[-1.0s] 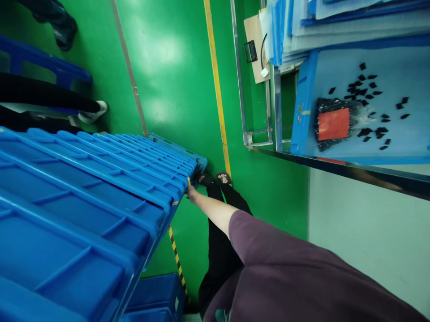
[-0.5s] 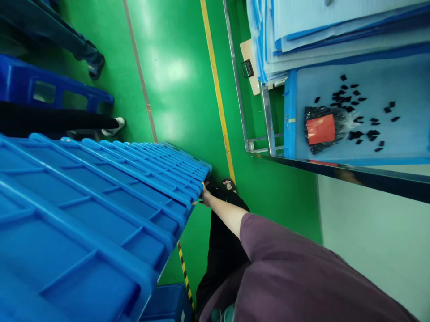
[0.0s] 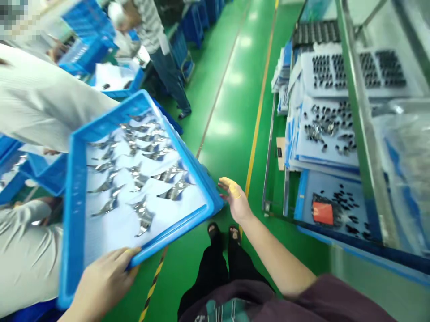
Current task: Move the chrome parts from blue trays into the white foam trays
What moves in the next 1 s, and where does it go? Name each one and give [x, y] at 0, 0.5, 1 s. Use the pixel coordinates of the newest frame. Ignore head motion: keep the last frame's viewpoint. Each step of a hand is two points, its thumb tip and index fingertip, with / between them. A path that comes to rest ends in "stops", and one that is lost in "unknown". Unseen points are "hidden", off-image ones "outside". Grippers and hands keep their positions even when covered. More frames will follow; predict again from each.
stack of blue trays with chrome parts: [134, 188] [159, 157] [175, 106]
left hand: [136, 259]/[138, 252] [154, 198]/[156, 195] [165, 117]/[165, 122]
right hand: [226, 187]/[221, 181] [210, 167]/[216, 152] [211, 116]/[218, 107]

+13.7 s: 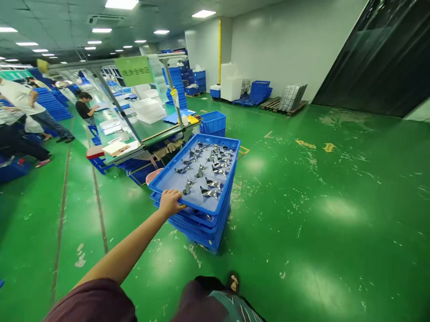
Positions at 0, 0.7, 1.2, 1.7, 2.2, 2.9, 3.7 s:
stack of blue trays with chrome parts: [200, 188] [230, 138] [243, 120] [253, 107] [252, 102] [243, 95] [228, 94]
left hand: [186, 203]/[180, 202] [228, 146]/[225, 146] [245, 124]/[243, 125] [259, 111]/[255, 112] [259, 102]/[256, 103] [251, 95]/[249, 96] [236, 92]/[234, 93]

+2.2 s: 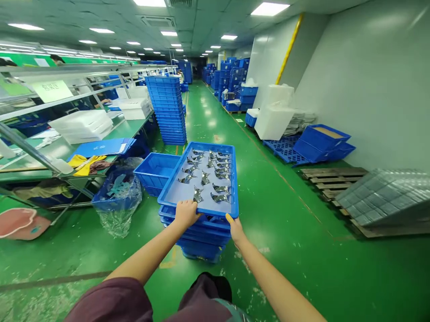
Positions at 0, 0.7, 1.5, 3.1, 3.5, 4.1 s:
stack of blue trays with chrome parts: [202, 195] [223, 160] [215, 140] [212, 125] [212, 125] hidden
left hand: [200, 213]/[195, 209] [229, 170]/[226, 169] [225, 143]/[224, 144] unknown
right hand: [227, 214]/[227, 207] [248, 163]/[244, 162] [234, 135]/[231, 137] unknown

